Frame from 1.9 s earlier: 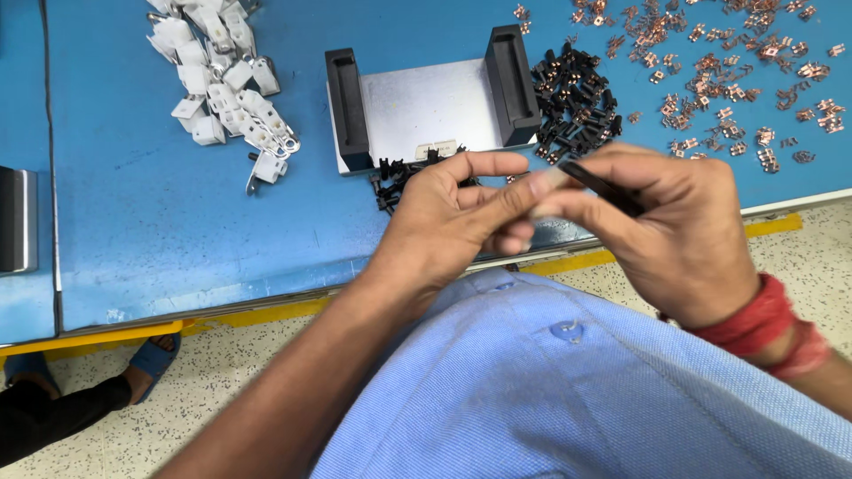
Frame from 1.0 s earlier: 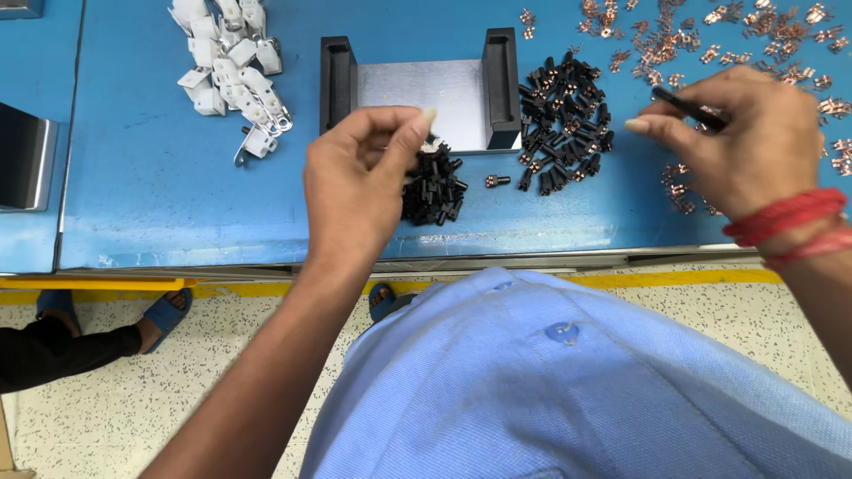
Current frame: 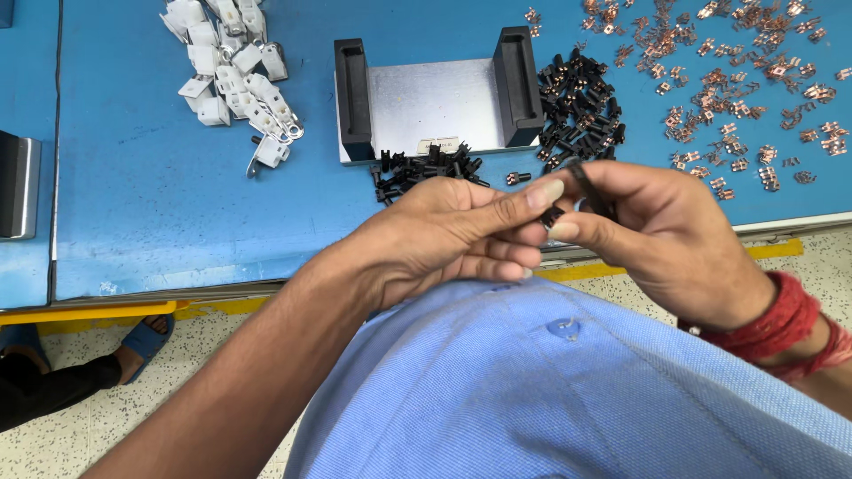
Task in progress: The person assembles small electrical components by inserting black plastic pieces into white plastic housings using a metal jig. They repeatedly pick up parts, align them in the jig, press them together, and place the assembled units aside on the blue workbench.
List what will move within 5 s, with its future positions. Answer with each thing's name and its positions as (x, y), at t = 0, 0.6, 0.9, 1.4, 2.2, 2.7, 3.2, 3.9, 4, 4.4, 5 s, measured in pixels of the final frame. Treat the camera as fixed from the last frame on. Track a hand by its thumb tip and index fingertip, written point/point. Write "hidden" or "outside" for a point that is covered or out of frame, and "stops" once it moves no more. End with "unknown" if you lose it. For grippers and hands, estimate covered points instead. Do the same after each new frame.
black tweezers: (592, 193) (535, 170) (625, 53) (678, 23) (587, 223) (589, 87) (588, 12) (575, 170) (572, 176) (570, 167) (547, 176)
small black plastic piece: (551, 217) (514, 178) hidden hidden hidden hidden hidden hidden hidden hidden hidden
small black plastic piece: hidden hidden hidden hidden hidden hidden hidden (494, 177) (492, 188) (497, 212) (490, 187)
left hand: (542, 192)/(533, 241) (456, 155)/(451, 149) (446, 155)/(436, 147) (429, 170)/(430, 153) (508, 219)/(495, 182) (482, 215)/(468, 182) (488, 203)/(477, 182) (500, 158)/(517, 191) (496, 170)/(512, 196) (498, 197)/(508, 208) (447, 216)/(421, 182)
right hand: (565, 228)/(537, 196) (510, 190)/(525, 170) (589, 70)/(594, 47) (621, 56)/(632, 51) (538, 245)/(523, 200) (549, 102)/(573, 88) (556, 36)/(574, 39) (538, 126)/(528, 154) (547, 140)/(526, 167) (538, 176)/(528, 206) (496, 191)/(491, 181)

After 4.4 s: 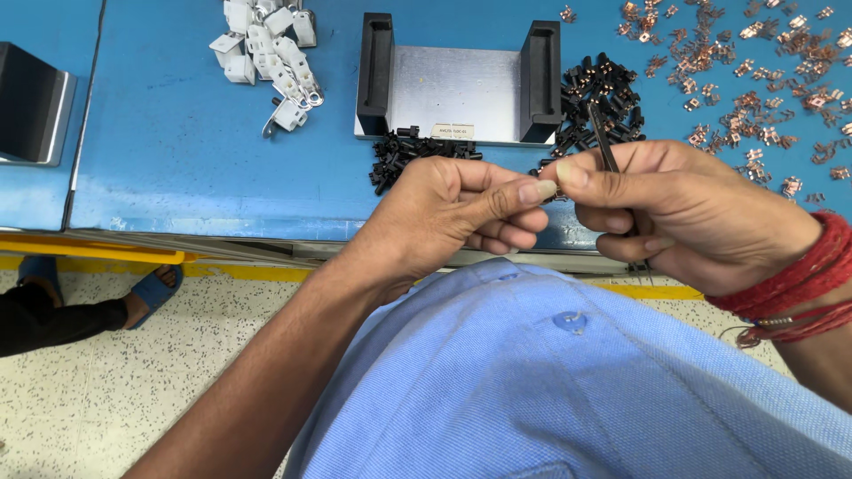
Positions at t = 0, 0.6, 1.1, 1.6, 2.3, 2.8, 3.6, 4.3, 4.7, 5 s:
black tweezers: (611, 166) (582, 175) outside outside (545, 161) outside outside (502, 145) (559, 121) (529, 161)
small black plastic piece: (552, 192) (536, 172) (516, 152) (516, 152) (516, 152) (516, 152) (516, 152) hidden hidden hidden
small black plastic piece: hidden hidden hidden hidden hidden hidden (486, 129) (463, 177) (503, 131) (480, 167)
left hand: (536, 187)/(540, 202) (476, 204)/(453, 167) (478, 138)/(467, 131) (454, 132)/(485, 148) (515, 185)/(484, 158) (418, 131)/(407, 125) (466, 125)/(481, 129) (422, 168)/(430, 146) (117, 70)/(94, 24) (115, 65)/(84, 4)
right hand: (576, 172)/(561, 202) (529, 185)/(523, 174) (573, 17)/(607, 8) (578, 37)/(595, 14) (511, 218)/(506, 186) (595, 14)/(616, 2) (561, 28)/(582, 2) (469, 184)/(456, 166) (510, 139)/(514, 128) (494, 184)/(498, 162)

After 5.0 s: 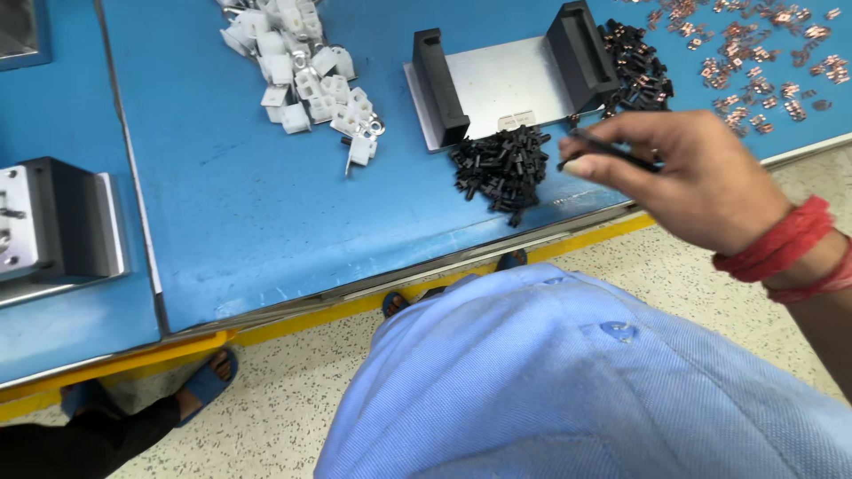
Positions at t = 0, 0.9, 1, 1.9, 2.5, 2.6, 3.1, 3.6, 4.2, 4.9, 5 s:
black tweezers: (615, 150) (758, 164) (753, 159) (635, 184) (629, 175) (639, 151) (648, 112) (638, 116) (748, 85) (730, 88) (846, 38)
five-slot metal jig plate: hidden (573, 51) (589, 41) (631, 48) stops
white plastic housing: hidden hidden hidden (590, 17) (606, 36) stops
white plastic housing: hidden hidden hidden hidden (404, 95) (406, 106) (486, 68) (614, 101) (626, 123) (618, 109) (623, 55)
small black plastic piece: (563, 164) (708, 169) (701, 164) (585, 194) (582, 195) (583, 175) (593, 134) (592, 121) hidden hidden hidden
left hand: (173, 124)/(131, 69) (532, 116)/(551, 3) (533, 127)/outside (521, 66)/(495, 47) (404, 121)/(372, 94) (403, 121)/(381, 97) (437, 98)/(410, 71) (578, 132)/(580, 99) (592, 147)/(581, 118) (564, 143)/(565, 112) (558, 102)/(549, 67)
right hand: (584, 177)/(578, 156) (719, 179)/(712, 169) (720, 178)/(709, 162) (604, 204)/(585, 182) (606, 211)/(589, 192) (605, 192)/(588, 169) (607, 145)/(588, 121) (624, 129)/(611, 116) (713, 88)/(719, 57) (684, 108)/(681, 79) (755, 69)/(758, 39)

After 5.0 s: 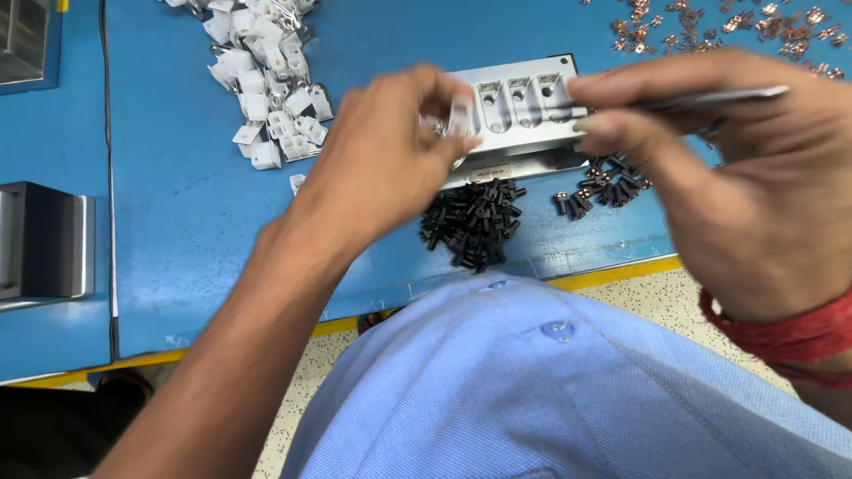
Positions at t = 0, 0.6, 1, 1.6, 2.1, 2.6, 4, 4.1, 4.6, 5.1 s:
black tweezers: (672, 102) (656, 163) (566, 200) (586, 156) (555, 193) (578, 212) (622, 182) (597, 192) (618, 119) (581, 181)
white plastic housing: (457, 120) (443, 105) (462, 104) stops
white plastic housing: (298, 184) (298, 184) (339, 179) (412, 172) (472, 200) (486, 201) (493, 95) stops
white plastic housing: hidden hidden hidden hidden hidden hidden (306, 92) (305, 94) (455, 167) (508, 165)
left hand: (460, 145)/(455, 110) (461, 115)/(425, 86) (364, 137)/(303, 112) (444, 181)/(431, 137) (506, 202)/(502, 166) (502, 203)/(502, 173) (322, 100)/(289, 74) (309, 99)/(287, 81) (515, 163)/(445, 134) (525, 162)/(524, 129)
right hand: (594, 130)/(595, 101) (635, 157)/(612, 154) (535, 221)/(556, 196) (528, 165)/(543, 152) (519, 202)/(503, 171) (531, 232)/(515, 218) (585, 217)/(589, 179) (565, 234)/(568, 192) (570, 158)/(551, 145) (561, 189)/(562, 171)

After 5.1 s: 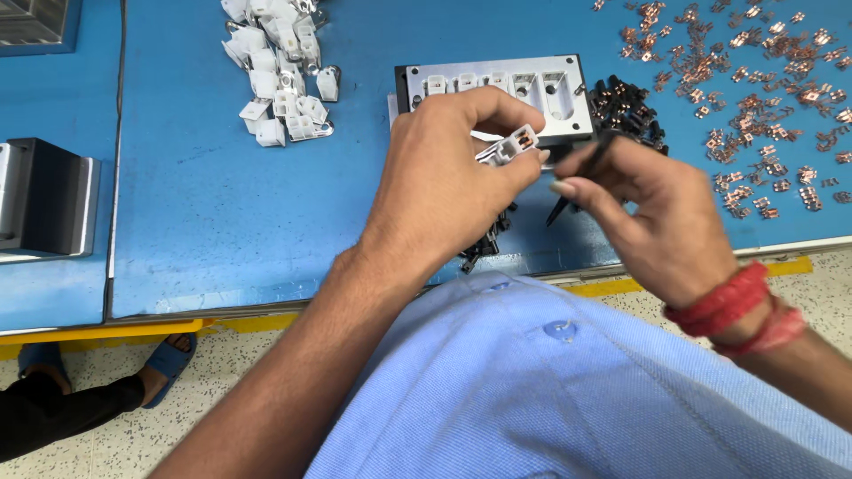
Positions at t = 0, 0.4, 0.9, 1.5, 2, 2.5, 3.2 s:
black tweezers: (580, 178) (657, 137) (666, 131) (753, 99) (600, 187) (605, 108) (675, 134)
white plastic housing: (509, 145) (527, 133) (526, 127) (545, 74) (532, 87) stops
white plastic housing: hidden hidden hidden hidden (322, 87) (475, 129) (504, 164)
left hand: (526, 155)/(527, 122) (536, 157)/(533, 112) (522, 156)/(533, 125) (543, 98)/(528, 61) (321, 89)/(337, 76) (506, 136)/(482, 111) (521, 188)/(523, 157)
right hand: (560, 186)/(563, 168) (596, 131)/(606, 109) (604, 139)/(606, 106) (682, 112)/(695, 92) (583, 215)/(578, 186) (565, 153)/(549, 137) (666, 158)/(676, 134)

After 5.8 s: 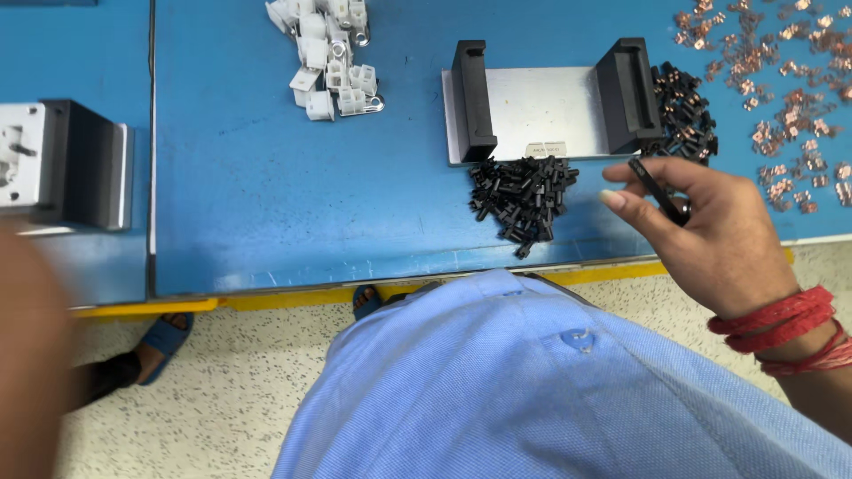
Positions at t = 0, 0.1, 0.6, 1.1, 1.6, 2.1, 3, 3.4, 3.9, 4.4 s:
black tweezers: (658, 192) (673, 198) (830, 221) (842, 215) outside (779, 186) (815, 175) (800, 200) (804, 194) (740, 202)
handful of black plastic pieces: hidden hidden hidden (584, 191) (583, 78) (612, 231) (578, 240) (597, 249) (619, 226) (611, 207)
right hand: (616, 201)/(618, 180) (629, 208)/(630, 189) (765, 223)/(777, 211) (775, 207)/(791, 206) (784, 226)/(802, 221) (704, 213)/(712, 202) (736, 179)/(772, 163) (740, 211)/(766, 181) (725, 204)/(739, 182) (663, 241)/(677, 205)

